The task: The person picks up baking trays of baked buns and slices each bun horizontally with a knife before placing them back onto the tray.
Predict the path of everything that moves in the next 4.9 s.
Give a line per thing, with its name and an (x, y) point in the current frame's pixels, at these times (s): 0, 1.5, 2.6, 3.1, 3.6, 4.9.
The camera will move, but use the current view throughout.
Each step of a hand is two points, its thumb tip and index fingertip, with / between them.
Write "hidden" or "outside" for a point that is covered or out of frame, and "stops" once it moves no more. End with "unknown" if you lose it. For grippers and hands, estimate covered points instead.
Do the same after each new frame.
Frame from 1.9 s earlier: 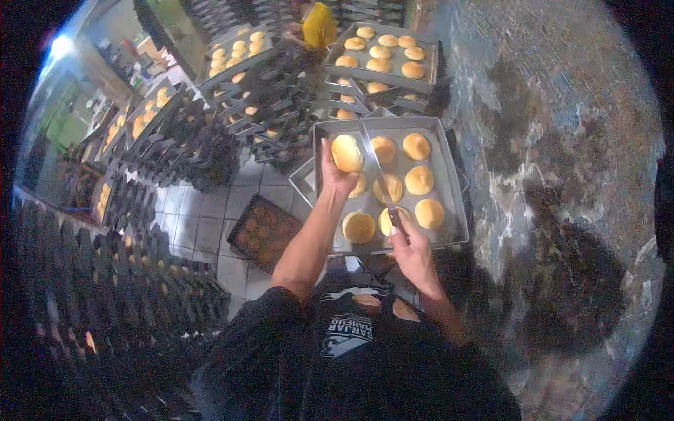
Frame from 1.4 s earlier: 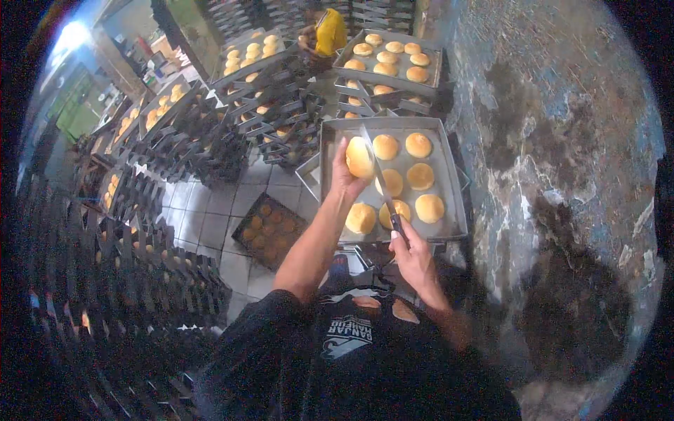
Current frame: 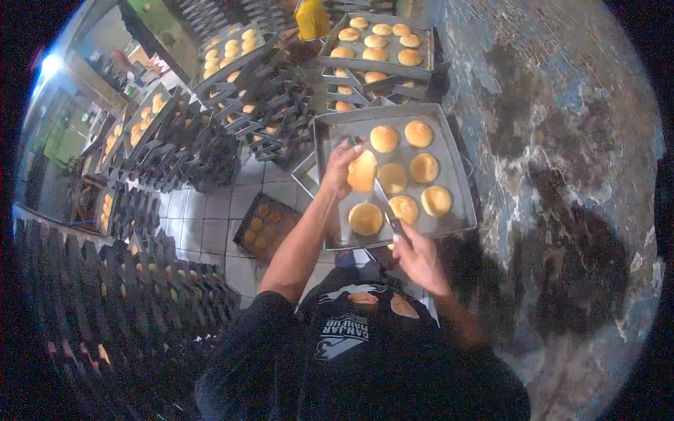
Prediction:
long knife with black handle: (384, 200) (424, 182) (400, 174) (390, 173) (393, 192) (411, 181)
round golden bun: (362, 171) (348, 143) stops
round golden bun: (383, 138) (394, 147) (382, 160) (373, 156) (374, 168) (383, 138)
left hand: (364, 151)/(369, 143) (399, 146)/(388, 129) (362, 131)/(379, 139) (364, 129)/(374, 135) (377, 144)/(380, 136) (382, 117)/(382, 116)
right hand: (395, 236)/(396, 220) (426, 225)/(426, 215) (412, 230)/(416, 208) (405, 225)/(408, 207) (404, 233)/(403, 218) (419, 220)/(418, 211)

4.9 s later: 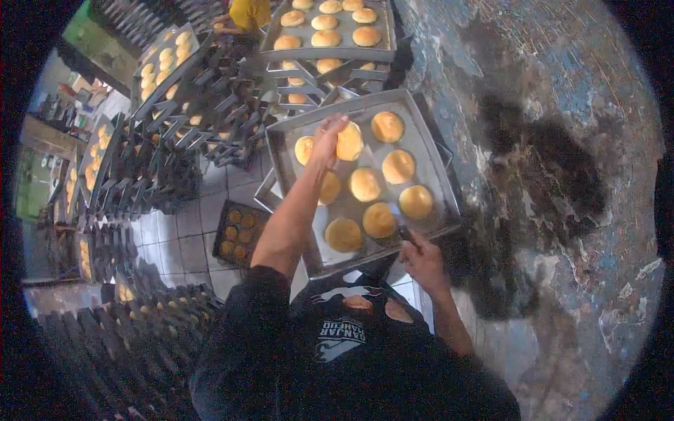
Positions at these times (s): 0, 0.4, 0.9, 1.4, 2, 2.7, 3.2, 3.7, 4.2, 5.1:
long knife with black handle: (389, 198) (409, 206) (406, 214) (382, 226) (384, 225) (387, 224) (384, 230) (380, 222) (369, 198) (430, 210)
round golden bun: (365, 184) (366, 184) (365, 183) (344, 183) (351, 188) (360, 198) (351, 193) (365, 198) (374, 192) (358, 171)
left hand: (345, 121)/(344, 117) (370, 171)/(355, 158) (360, 178)/(366, 171) (317, 173)/(342, 164) (333, 171)/(353, 169) (360, 176)/(364, 177) (356, 175)/(359, 164) (369, 179)/(367, 164) (352, 166)/(372, 165) (386, 198)/(372, 184)
right hand: (403, 243)/(400, 229) (419, 252)/(417, 239) (417, 262)/(412, 248) (405, 282)/(404, 259) (405, 275)/(402, 255) (408, 272)/(402, 254) (409, 276)/(403, 260) (401, 264)/(396, 251) (386, 240)/(381, 228) (436, 251)/(431, 256)

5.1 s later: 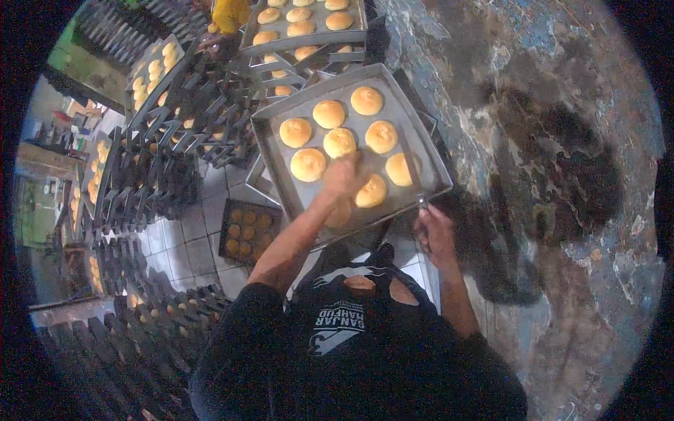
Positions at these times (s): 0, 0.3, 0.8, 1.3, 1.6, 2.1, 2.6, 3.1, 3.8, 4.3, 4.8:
long knife with black handle: (411, 168) (407, 173) (392, 172) (367, 176) (375, 171) (380, 169) (377, 188) (378, 202) (377, 199) (375, 203) (412, 232)
round golden bun: (370, 191) (376, 196) (344, 157) (331, 148) (348, 155) (357, 166) (346, 172) (347, 178) (356, 174) (350, 166) (356, 173)
left hand: (368, 165)/(353, 153) (382, 204)/(373, 178) (320, 147)/(341, 137) (300, 136)/(326, 126) (320, 137)/(342, 130) (342, 143)/(352, 139) (344, 152)/(349, 146) (349, 158)/(354, 141) (351, 155)/(355, 141) (341, 148)/(347, 142) (346, 155)/(355, 154)
right hand: (423, 210)/(419, 216) (423, 220)/(418, 225) (412, 231)/(403, 219) (395, 242)/(393, 222) (395, 232)/(394, 213) (399, 224)/(394, 205) (407, 238)/(398, 226) (407, 244)/(398, 239) (400, 238)/(392, 235) (400, 244)/(394, 241) (438, 270)/(435, 273)

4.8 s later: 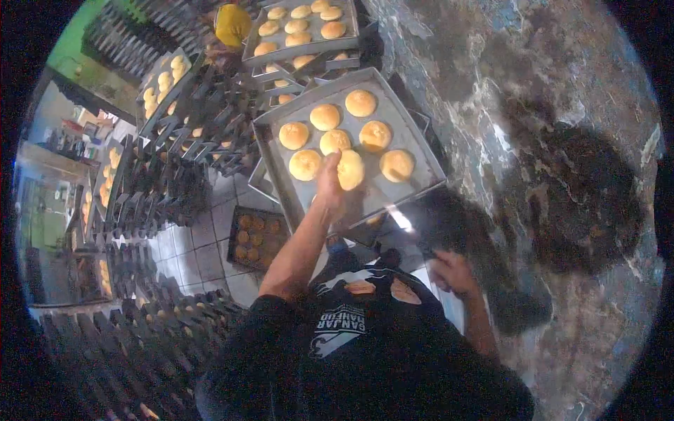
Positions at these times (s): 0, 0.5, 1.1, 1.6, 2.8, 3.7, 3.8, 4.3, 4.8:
long knife with black handle: (402, 222) (437, 200) (395, 165) (368, 178) (381, 180) (384, 180) (382, 176) (380, 185) (382, 175)
round golden bun: (349, 169) (369, 194) stops
round golden bun: (396, 165) (402, 167) (356, 153) (336, 151) (355, 171) (365, 173) (362, 168) (357, 165) (365, 162)
left hand: (338, 152)/(347, 151) (405, 159)/(392, 155) (333, 136)/(353, 133) (317, 131)/(335, 130) (347, 143)/(354, 146) (350, 141)/(364, 144) (342, 139)/(361, 142) (342, 142)/(352, 142) (346, 139)/(360, 140)
right hand: (429, 259)/(428, 264) (447, 249)/(442, 252) (411, 218)/(408, 203) (391, 230)/(392, 209) (400, 227)/(398, 204) (402, 222)/(394, 210) (401, 212)/(393, 200) (399, 225)/(390, 216) (394, 213)/(388, 201)

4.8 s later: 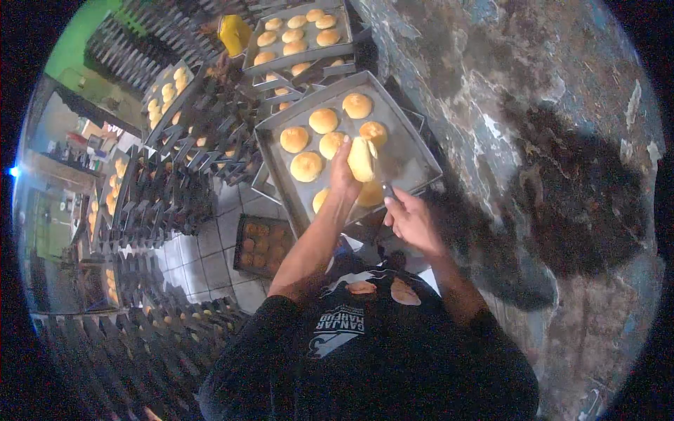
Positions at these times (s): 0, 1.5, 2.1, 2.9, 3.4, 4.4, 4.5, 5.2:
long knife with black handle: (377, 168) (390, 176) (403, 178) (446, 201) (445, 203) (358, 150) (362, 148) (371, 154)
round golden bun: (361, 159) (366, 145) (395, 153) (401, 163) stops
round golden bun: (357, 105) (357, 105) (357, 105) (357, 105) (362, 104) (324, 121) (334, 123) (342, 128)
left hand: (342, 138)/(355, 138) (348, 136)/(366, 132) (379, 140)/(393, 140) (353, 127)/(356, 128) (363, 98)/(352, 103) (303, 106)/(319, 104) (310, 105)/(327, 106) (321, 107)/(336, 108)
right hand: (389, 204)/(384, 193) (407, 217)/(404, 207) (413, 209)/(411, 202) (455, 245)/(450, 248) (449, 241)/(444, 247) (385, 200)/(386, 179) (385, 197)/(387, 176) (390, 195)/(392, 173)

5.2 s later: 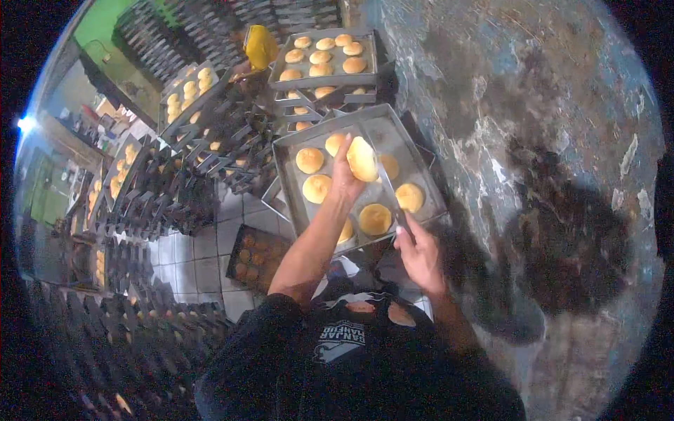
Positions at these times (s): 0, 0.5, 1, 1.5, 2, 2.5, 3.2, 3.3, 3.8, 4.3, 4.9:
long knife with black handle: (388, 187) (393, 182) (390, 193) (391, 195) (388, 184) (389, 196) (387, 190) (387, 190) (400, 219) (360, 215) (290, 293)
round golden bun: (362, 159) (371, 163) (365, 166) (365, 165) (374, 171) (374, 174) (379, 174) (382, 176) (371, 159) (379, 123) (379, 123)
left hand: (346, 136)/(359, 139) (357, 139)/(368, 143) (354, 142)/(367, 147) (356, 142)/(371, 146) (358, 152)/(372, 151) (358, 158)/(376, 154) (363, 163)/(384, 158) (364, 165)/(384, 161) (352, 145)/(371, 142) (288, 178)/(286, 175) (254, 319)/(259, 320)
right hand: (400, 226)/(404, 207) (401, 223)/(404, 205) (401, 232)/(405, 215) (401, 230)/(405, 213) (399, 229)/(403, 212) (397, 236)/(400, 220) (400, 228)/(403, 213) (399, 226)/(400, 212) (414, 254)/(411, 244) (386, 262)/(383, 254) (308, 305)/(310, 303)

